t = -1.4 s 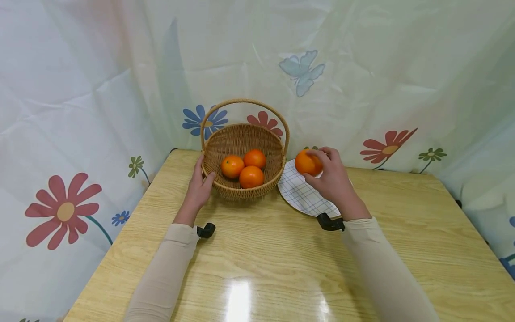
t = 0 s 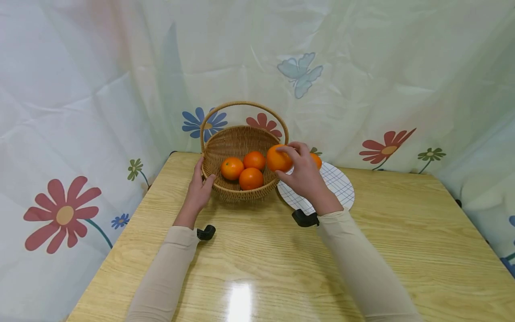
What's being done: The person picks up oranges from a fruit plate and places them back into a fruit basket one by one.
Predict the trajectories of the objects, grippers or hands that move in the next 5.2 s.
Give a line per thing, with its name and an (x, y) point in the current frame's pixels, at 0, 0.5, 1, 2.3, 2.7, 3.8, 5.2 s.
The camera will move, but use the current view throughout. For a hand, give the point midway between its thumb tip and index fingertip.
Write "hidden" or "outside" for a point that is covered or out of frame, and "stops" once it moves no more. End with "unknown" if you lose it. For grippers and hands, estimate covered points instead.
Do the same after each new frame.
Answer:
orange: (279, 158) (270, 159) (267, 161) (265, 167) stops
right hand: (288, 162) (277, 161) (274, 163) (301, 165) (308, 163) (313, 160) (310, 166)

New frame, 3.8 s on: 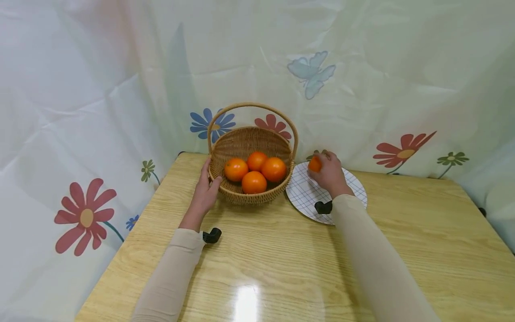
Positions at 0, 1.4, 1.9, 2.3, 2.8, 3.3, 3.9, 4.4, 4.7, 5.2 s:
orange: (319, 165) (313, 170) (310, 168) (304, 167) (290, 167) (273, 164) (259, 161) (255, 159) (253, 158) (250, 158)
right hand: (323, 163) (320, 169) (316, 168) (311, 168) (297, 169) (280, 167) (268, 161) (263, 160) stops

